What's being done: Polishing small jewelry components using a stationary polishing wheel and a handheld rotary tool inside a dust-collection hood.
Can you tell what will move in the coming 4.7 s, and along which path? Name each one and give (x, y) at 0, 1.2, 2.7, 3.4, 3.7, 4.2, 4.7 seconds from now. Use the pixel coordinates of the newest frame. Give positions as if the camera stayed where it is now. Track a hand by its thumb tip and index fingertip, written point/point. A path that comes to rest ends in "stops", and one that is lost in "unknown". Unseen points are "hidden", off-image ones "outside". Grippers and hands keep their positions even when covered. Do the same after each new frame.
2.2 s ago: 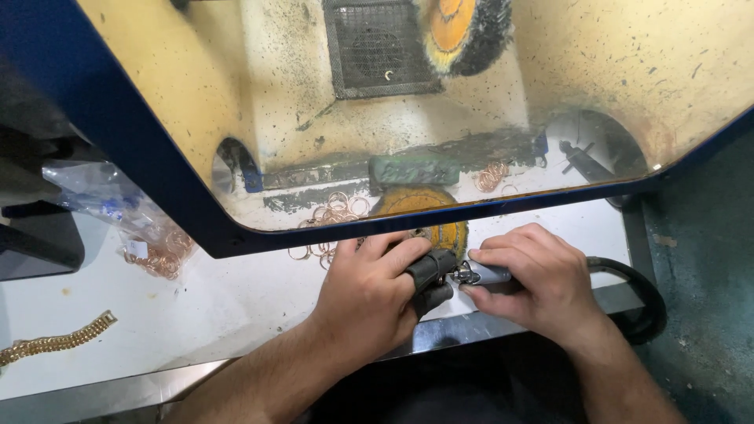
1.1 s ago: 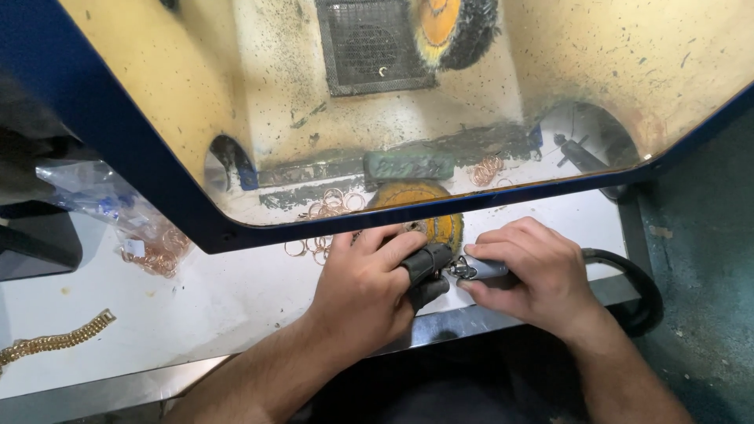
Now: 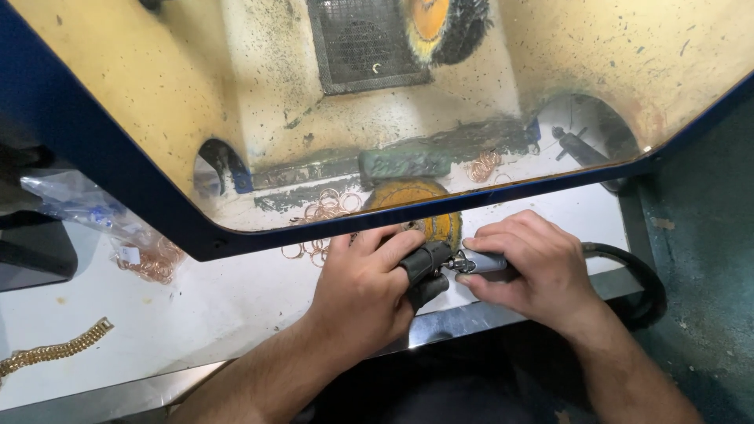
grey handheld rotary tool: (487, 261) (485, 264) (543, 244) (546, 244) (543, 242) (574, 230) (563, 230)
left hand: (401, 291)/(416, 266) (421, 279)/(407, 279) (433, 294)/(411, 284) (328, 251)/(301, 253) (325, 252)/(309, 243) (328, 248)/(291, 248) (316, 266)/(309, 255)
right hand: (457, 273)/(471, 246) (458, 274)/(470, 247) (515, 240)/(540, 222) (517, 238)/(543, 220) (516, 237)/(541, 222) (539, 221)/(577, 209) (537, 219)/(564, 210)

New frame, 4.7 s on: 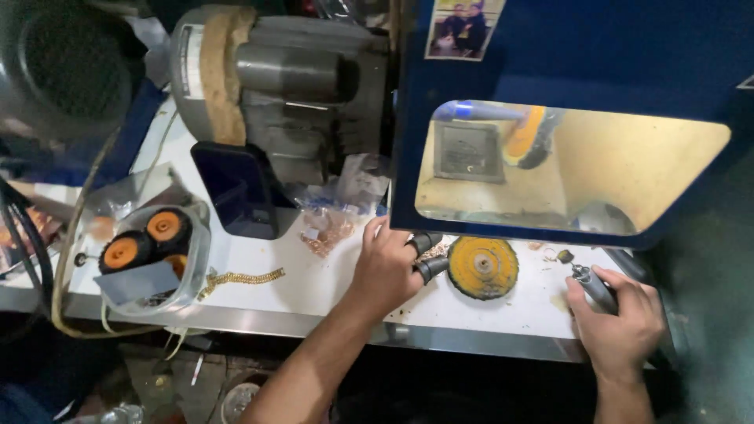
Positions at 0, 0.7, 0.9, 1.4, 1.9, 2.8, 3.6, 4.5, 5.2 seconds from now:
grey handheld rotary tool: (595, 289) (597, 288) (600, 289) (601, 290) (603, 292) (607, 238) (590, 223) (517, 264) (533, 263)
left hand: (415, 266)/(413, 258) (416, 254)/(411, 245) (421, 256)/(416, 247) (415, 254)/(408, 251) (409, 258)/(405, 253) (435, 264)/(432, 248) (414, 264)/(424, 256) (401, 277)/(408, 271) (434, 279)/(439, 260)
right hand: (576, 279)/(596, 273) (577, 281)/(599, 271) (579, 281)/(602, 273) (580, 284)/(605, 272) (581, 281)/(605, 274) (597, 243)/(597, 218) (569, 228)/(573, 204) (511, 275)/(512, 263) (501, 280)/(531, 252)

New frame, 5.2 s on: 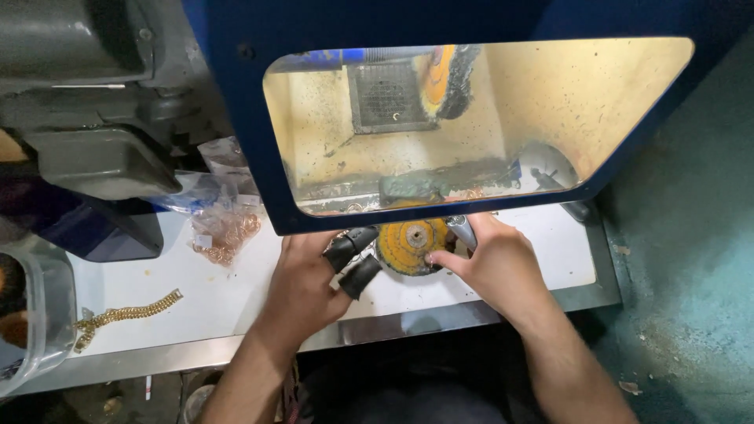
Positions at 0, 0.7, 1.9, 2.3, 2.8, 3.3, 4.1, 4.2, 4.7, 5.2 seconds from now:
grey handheld rotary tool: (464, 232) (465, 240) (461, 246) (461, 244) (464, 241) (476, 240) (478, 237) (478, 236) (488, 235) (489, 250)
left hand: (358, 277)/(359, 254) (422, 279)/(423, 259) (402, 276)/(416, 259) (404, 273)/(414, 258) (423, 274)/(418, 261) (403, 273)/(414, 259) (424, 276)/(418, 260) (430, 278)/(419, 260) (433, 278)/(418, 260) (409, 276)/(413, 263)
right hand: (433, 258)/(461, 219) (441, 266)/(465, 221) (438, 266)/(442, 223) (436, 264)/(446, 220) (439, 265)/(457, 220) (447, 268)/(467, 222) (446, 267)/(479, 240) (444, 267)/(478, 242) (451, 253)/(484, 233) (456, 261)/(461, 229)

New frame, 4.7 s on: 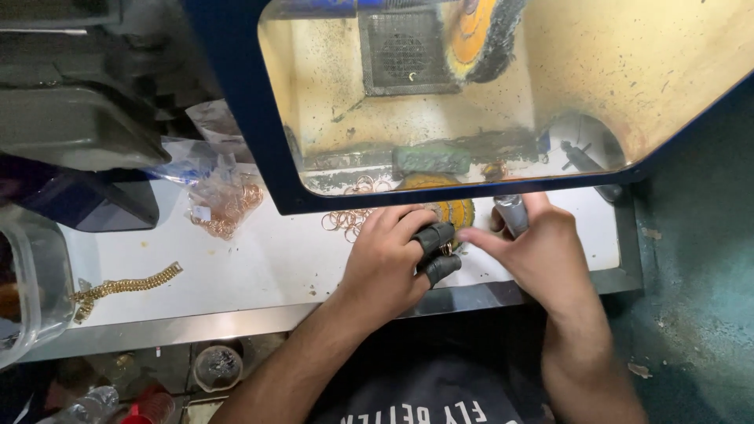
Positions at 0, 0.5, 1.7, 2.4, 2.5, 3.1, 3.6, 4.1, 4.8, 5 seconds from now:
grey handheld rotary tool: (512, 214) (514, 232) (495, 239) (473, 245) (473, 245) (499, 237) (502, 243) (485, 243) stops
left hand: (450, 260)/(435, 240) (424, 256)/(428, 243) (417, 260)/(430, 241) (429, 260)/(426, 235) (441, 258)/(434, 241) (449, 258)/(431, 251) (443, 260)/(435, 256) (428, 264)/(442, 257) (415, 261)/(421, 244) (417, 261)/(426, 247)
right hand: (471, 233)/(508, 213) (477, 243)/(483, 207) (464, 250)/(475, 215) (459, 248)/(465, 223) (457, 248)/(465, 222) (473, 242)/(490, 216) (472, 254)/(489, 218) (460, 260)/(474, 220) (461, 258)/(478, 218) (458, 256)/(475, 214)

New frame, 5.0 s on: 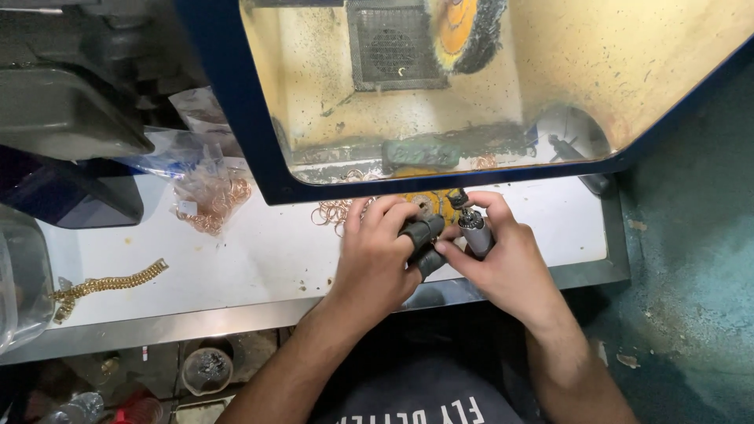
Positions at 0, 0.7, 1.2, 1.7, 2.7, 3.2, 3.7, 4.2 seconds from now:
grey handheld rotary tool: (476, 232) (489, 218) (487, 217) (502, 219) (504, 217) (485, 240) (483, 239) (491, 239)
left hand: (407, 254)/(416, 240) (416, 251)/(420, 236) (408, 251)/(418, 240) (415, 253)/(421, 237) (433, 247)/(426, 234) (440, 245)/(430, 234) (419, 246)/(424, 238) (415, 247)/(423, 239)
right hand: (448, 248)/(464, 206) (446, 241)/(469, 187) (454, 243)/(486, 188) (492, 223)/(503, 189) (490, 225)/(507, 201) (462, 247)/(477, 224) (459, 250)/(473, 225) (462, 247)/(481, 223)

